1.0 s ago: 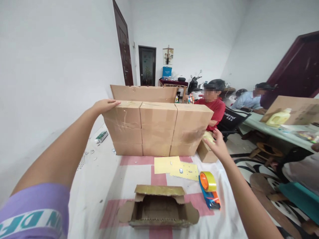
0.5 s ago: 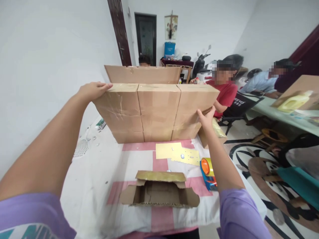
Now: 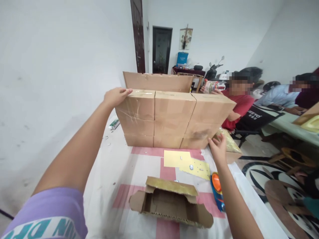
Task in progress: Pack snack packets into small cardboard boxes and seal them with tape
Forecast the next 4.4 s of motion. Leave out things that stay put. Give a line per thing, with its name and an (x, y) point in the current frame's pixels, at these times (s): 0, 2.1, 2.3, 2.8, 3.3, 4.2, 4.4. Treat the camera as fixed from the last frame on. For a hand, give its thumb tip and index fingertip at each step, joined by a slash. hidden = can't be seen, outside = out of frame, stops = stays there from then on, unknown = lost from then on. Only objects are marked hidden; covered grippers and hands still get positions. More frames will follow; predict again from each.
small cardboard box with taped flaps: (170, 202) (170, 202) (170, 202) (165, 211) (165, 207) (174, 204) (174, 206)
white and dark green snack packet: (115, 124) (121, 137) (149, 154) (175, 203) (176, 225) (159, 202) (161, 202)
left hand: (132, 91)/(128, 95) (124, 135)/(118, 126) (149, 156)/(146, 145) (148, 199)/(155, 173) (150, 184)/(150, 181) (150, 184)/(152, 172) (148, 183)/(151, 171)
right hand: (208, 138)/(220, 133) (191, 170)/(194, 174) (171, 173)/(174, 161) (173, 213)/(169, 189) (183, 234)/(168, 206) (166, 214)/(161, 199) (167, 204)/(160, 192)

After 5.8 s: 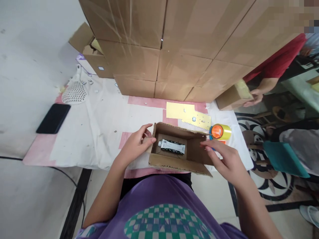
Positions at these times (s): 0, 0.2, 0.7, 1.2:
small cardboard box with taped flaps: (179, 149) (182, 150) (184, 150) (184, 141)
left hand: (155, 137)/(153, 126) (160, 150)/(160, 136) (151, 158)/(163, 134) (152, 143)/(162, 128)
right hand: (205, 149)/(197, 145) (216, 153)/(211, 152) (225, 165)/(219, 155) (214, 162)/(209, 146)

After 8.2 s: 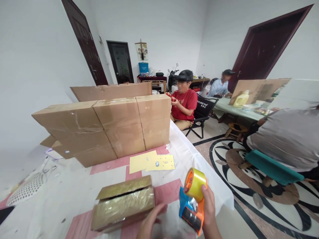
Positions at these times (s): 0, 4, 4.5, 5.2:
small cardboard box with taped flaps: (125, 204) hidden (123, 201) (116, 203)
blue and orange tape dispenser with yellow roll: (193, 198) (181, 172) (178, 174) (178, 174)
right hand: (200, 184)/(196, 182) (182, 164)/(181, 162) (178, 168)/(189, 162) (121, 217)/(121, 223)

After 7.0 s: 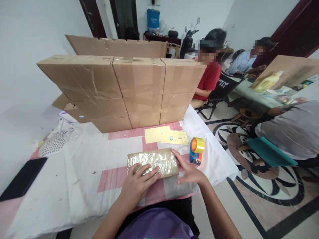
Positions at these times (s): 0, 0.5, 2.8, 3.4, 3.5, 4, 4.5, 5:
small cardboard box with taped flaps: (153, 165) (165, 163) (192, 112) stops
small cardboard box with label sticker: (72, 110) (72, 110) outside (124, 187) (126, 191) (137, 187) (142, 185) (133, 158)
left hand: (150, 176)/(161, 173) (141, 180)/(152, 176) outside (99, 214)/(106, 206) (104, 221)/(109, 207) (119, 223)/(124, 199) (113, 222)/(108, 194) (109, 170)/(105, 161)
right hand: (173, 185)/(170, 151) (174, 180)/(179, 152) unknown

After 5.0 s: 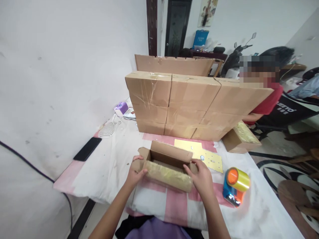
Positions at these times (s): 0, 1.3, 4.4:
left hand: (145, 169)/(141, 159) (158, 181)/(162, 184) unknown
right hand: (185, 164)/(189, 163) (186, 184)/(182, 174) unknown

